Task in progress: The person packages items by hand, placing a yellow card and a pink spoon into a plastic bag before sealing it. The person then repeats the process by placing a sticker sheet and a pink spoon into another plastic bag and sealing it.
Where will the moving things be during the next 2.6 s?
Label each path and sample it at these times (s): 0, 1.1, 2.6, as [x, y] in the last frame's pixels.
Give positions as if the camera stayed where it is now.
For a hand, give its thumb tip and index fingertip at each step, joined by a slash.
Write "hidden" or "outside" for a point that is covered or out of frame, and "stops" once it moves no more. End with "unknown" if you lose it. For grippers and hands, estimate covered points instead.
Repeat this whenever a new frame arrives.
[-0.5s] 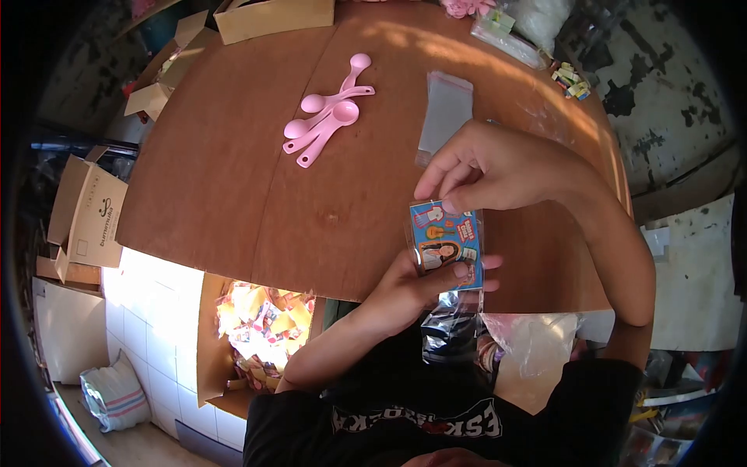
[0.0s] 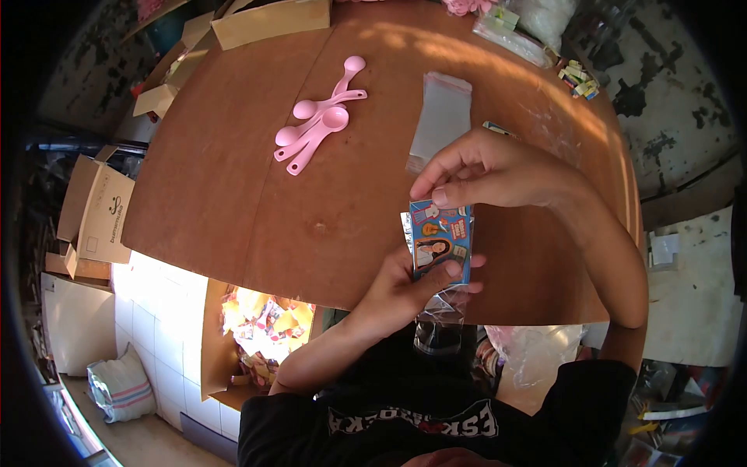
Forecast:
blue cartoon sticker sheet: [441, 242] [480, 294] [483, 258]
clear plastic bag: [441, 280] [476, 321] [474, 277]
left hand: [456, 263]/[464, 240] [439, 265]/[446, 256] [393, 253]/[396, 257]
right hand: [434, 209]/[420, 198] [476, 263]/[463, 249] [481, 220]/[473, 212]

